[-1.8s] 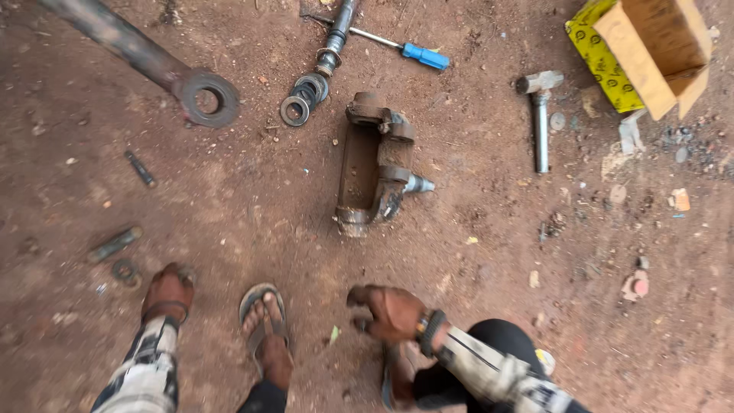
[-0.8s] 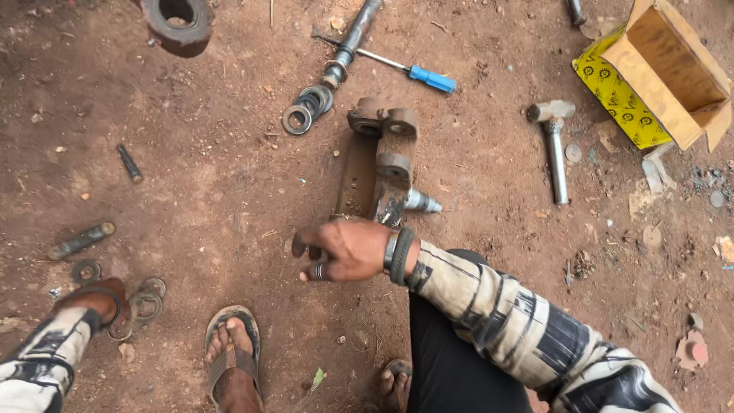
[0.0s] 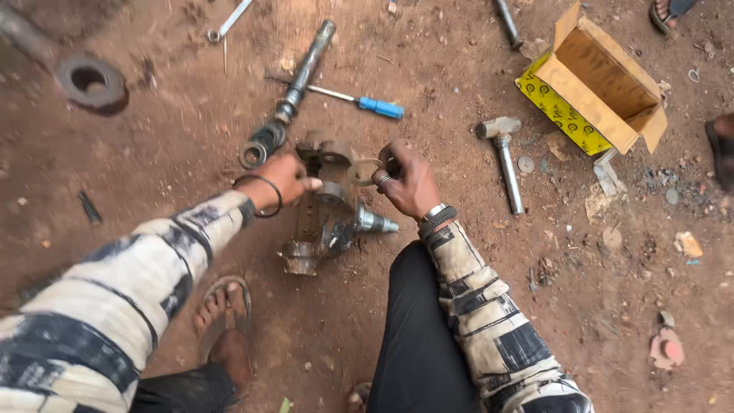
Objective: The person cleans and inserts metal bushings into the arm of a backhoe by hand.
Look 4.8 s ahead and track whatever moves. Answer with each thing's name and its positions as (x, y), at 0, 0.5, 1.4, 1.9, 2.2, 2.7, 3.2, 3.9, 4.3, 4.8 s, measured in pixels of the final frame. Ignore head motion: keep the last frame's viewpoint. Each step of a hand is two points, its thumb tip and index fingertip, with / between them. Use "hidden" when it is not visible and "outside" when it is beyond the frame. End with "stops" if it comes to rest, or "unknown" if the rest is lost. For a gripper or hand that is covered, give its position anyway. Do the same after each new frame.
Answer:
flat metal washer ring: (367, 172) (353, 165) (329, 152) (330, 162) (330, 168) (331, 177) hidden hidden hidden hidden
left hand: (318, 184)/(305, 181) (319, 212)/(298, 196) (326, 143)/(321, 135) (325, 147)/(320, 135) (313, 148)/(321, 140) (301, 124)/(301, 125) (280, 128)/(280, 125) (287, 148)/(285, 143) (280, 146)/(280, 138) (278, 149)/(278, 140)
right hand: (379, 177)/(384, 169) (346, 167)/(342, 162) (335, 172)/(328, 159) (327, 175)/(321, 165) (329, 178)/(321, 170) (320, 168)/(311, 162) (315, 174)/(309, 169) (330, 168)/(338, 166) (332, 175)/(332, 171) (330, 174)/(324, 160)

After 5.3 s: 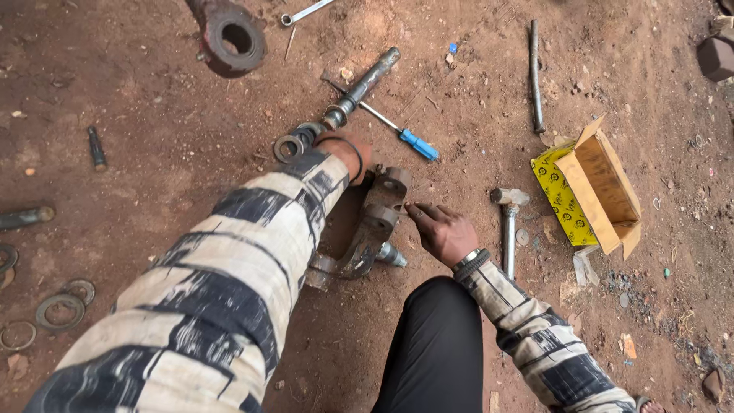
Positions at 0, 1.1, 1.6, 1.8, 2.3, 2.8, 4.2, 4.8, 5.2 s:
flat metal washer ring: hidden hidden (380, 189) hidden hidden hidden (439, 195) (474, 23) outside
left hand: (351, 172)/(353, 161) (351, 167)/(349, 161) (352, 170)/(352, 159) (350, 172)/(349, 165) (330, 177)/(332, 163) (384, 186)/(377, 180) (393, 176)/(383, 169) (388, 188)/(384, 158) (356, 221)/(353, 196)
right hand: (424, 227)/(412, 204) (412, 213)/(408, 212) (400, 196)/(397, 188) (403, 203)/(396, 194) (424, 216)/(418, 202) (421, 221)/(421, 214) (456, 197)/(444, 186) (509, 6)/(477, 20) outside

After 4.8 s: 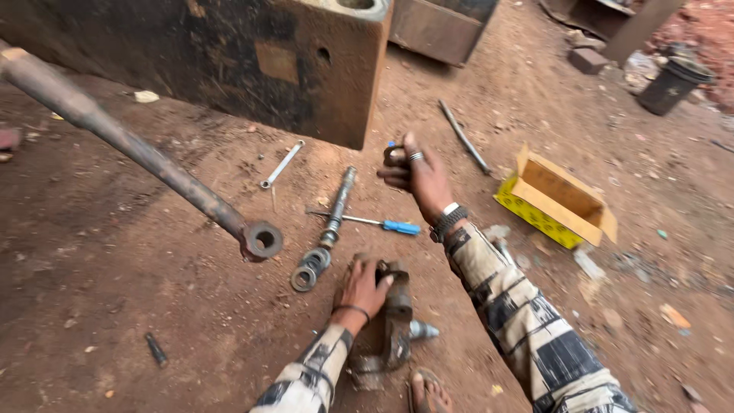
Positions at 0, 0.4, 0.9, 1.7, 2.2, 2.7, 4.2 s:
flat metal washer ring: (396, 155) (390, 129) (406, 105) (400, 45) (385, 93) (386, 112) hidden
left hand: (390, 278)/(376, 256) (376, 316)/(365, 296) (374, 315)/(360, 299) (366, 321)/(353, 304) (367, 322)/(353, 308) (369, 323)/(356, 307) (368, 326)/(356, 316)
right hand: (412, 140)/(397, 152) (397, 141)/(390, 141) (403, 118)/(401, 117) (394, 66)/(399, 78) (380, 107)/(394, 79) (381, 114)/(388, 95) (374, 229)/(382, 231)

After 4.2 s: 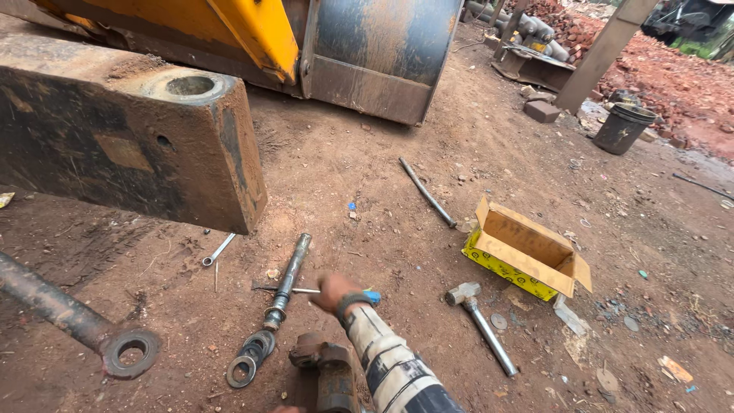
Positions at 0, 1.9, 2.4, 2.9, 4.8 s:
flat metal washer ring: hidden (273, 231) (265, 233) (269, 199) (254, 215)
right hand: (311, 296)/(323, 296) (269, 241)/(273, 238) (261, 246)/(266, 254) (263, 214)/(269, 230) (234, 214)/(252, 185)

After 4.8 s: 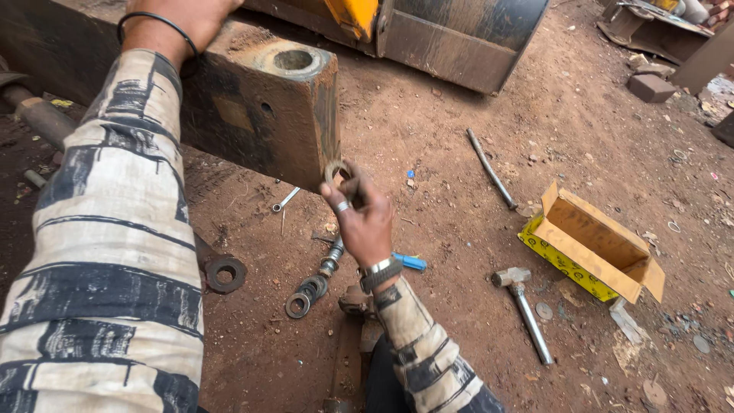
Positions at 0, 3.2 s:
flat metal washer ring: (338, 174) (340, 76)
left hand: outside outside/(201, 4)
right hand: (324, 171)/(340, 147) (321, 118)/(341, 120)

